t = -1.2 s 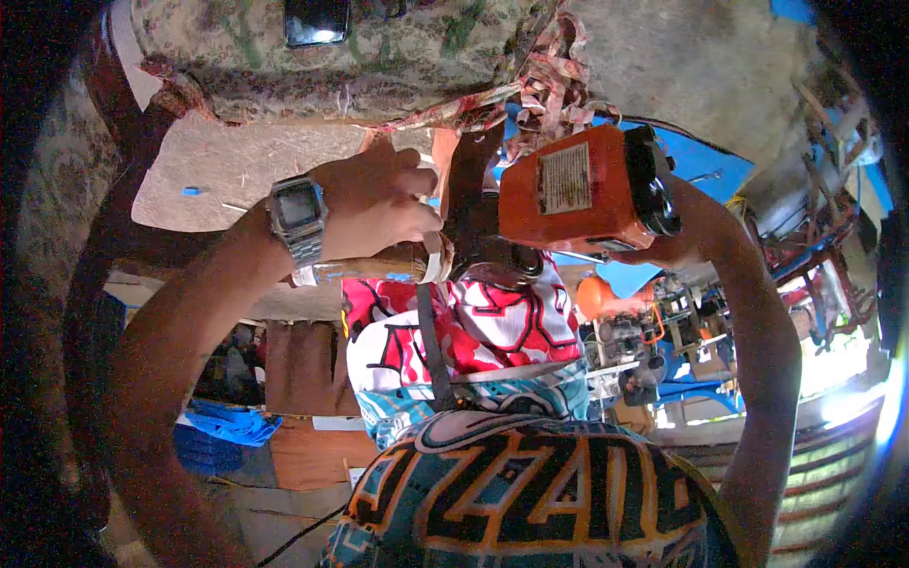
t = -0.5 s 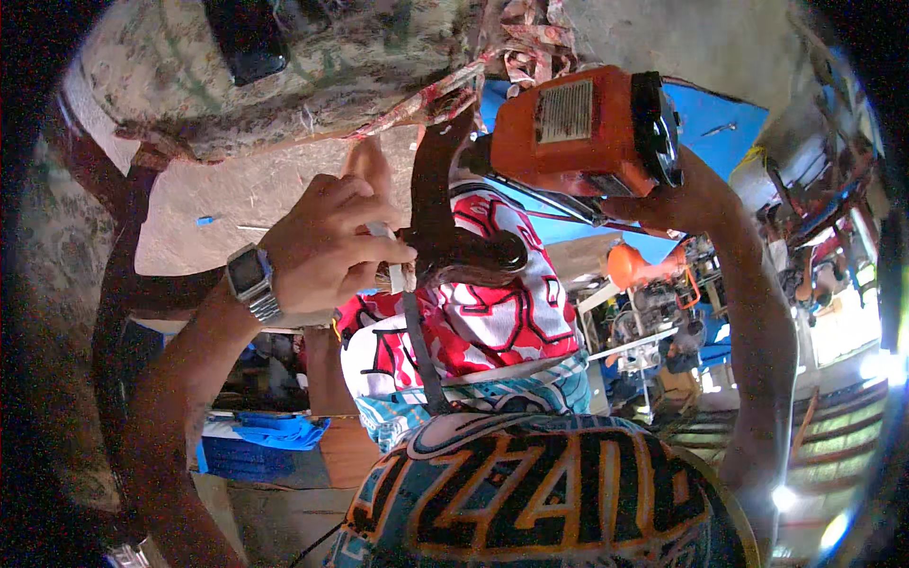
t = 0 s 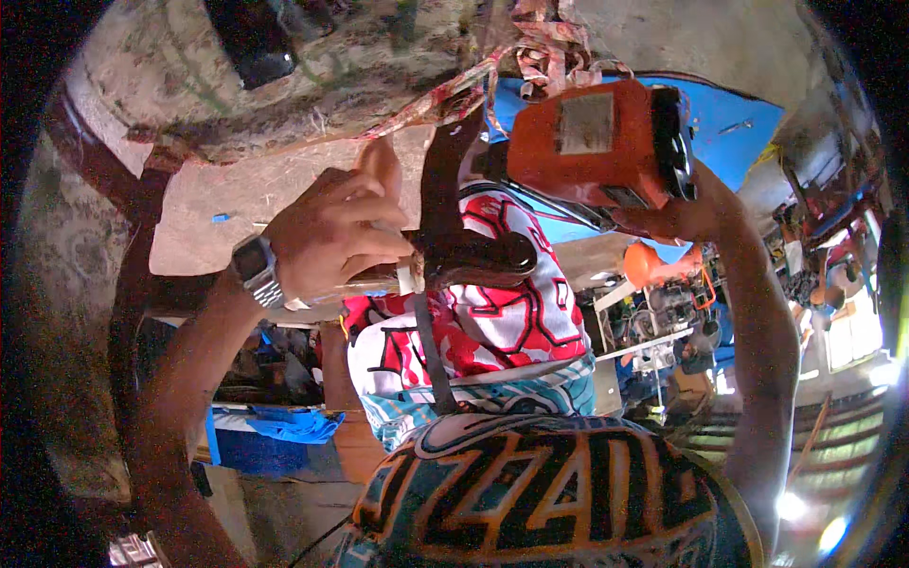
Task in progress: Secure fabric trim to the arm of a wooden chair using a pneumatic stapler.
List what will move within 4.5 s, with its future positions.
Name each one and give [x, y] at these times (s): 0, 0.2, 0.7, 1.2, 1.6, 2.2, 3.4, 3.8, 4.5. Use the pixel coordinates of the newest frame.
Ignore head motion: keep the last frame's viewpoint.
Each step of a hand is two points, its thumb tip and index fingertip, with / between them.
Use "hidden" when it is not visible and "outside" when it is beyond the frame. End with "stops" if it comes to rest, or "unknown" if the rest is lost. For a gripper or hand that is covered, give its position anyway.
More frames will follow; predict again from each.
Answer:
orange pneumatic stapler: [596, 146] [569, 164] [550, 181] [554, 175] [557, 169] [556, 159] [466, 171] [442, 150] [513, 94]
left hand: [379, 265]/[397, 246] [381, 264]/[395, 246] [368, 259]/[381, 247] [358, 254]/[389, 238] [376, 247]/[393, 235] [374, 264]/[388, 255] [382, 278]/[385, 257] [382, 270]/[379, 256] [367, 287]/[376, 262]
right hand: [618, 228]/[604, 163] [604, 239]/[586, 168] [596, 256]/[569, 180] [597, 254]/[572, 185] [594, 249]/[569, 175] [592, 232]/[564, 166] [526, 208]/[485, 168] [532, 187]/[502, 141] [565, 159]/[557, 119]

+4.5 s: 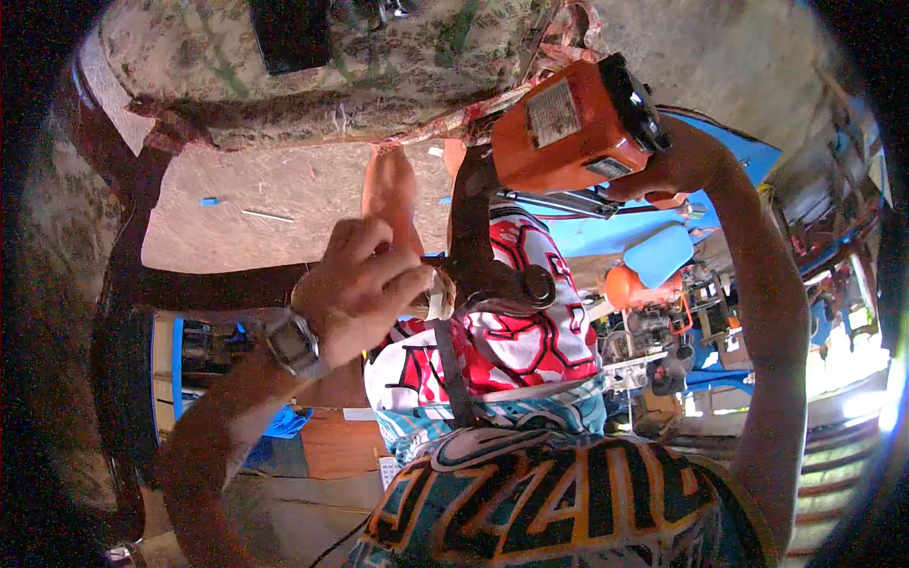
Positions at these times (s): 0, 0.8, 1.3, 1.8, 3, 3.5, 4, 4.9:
orange pneumatic stapler: [572, 131] [601, 128] [617, 243] [598, 275] [568, 244] [558, 207] [548, 209] [463, 209]
pale fabric trim strip: [438, 291] [447, 307] [459, 305] [458, 307] [466, 295] [453, 300] [450, 303] [451, 313]
left hand: [407, 304]/[422, 280] [420, 353]/[429, 306] [427, 349]/[441, 303] [428, 350]/[441, 310] [451, 321]/[444, 310] [432, 324]/[428, 310] [420, 333]/[417, 314] [423, 322]/[421, 301]
right hand: [614, 203]/[607, 161] [624, 199]/[620, 137] [719, 408]/[718, 342] [748, 362]/[731, 307] [587, 217]/[533, 197] [612, 186]/[552, 170] [592, 187]/[541, 170] [517, 166]/[486, 156]

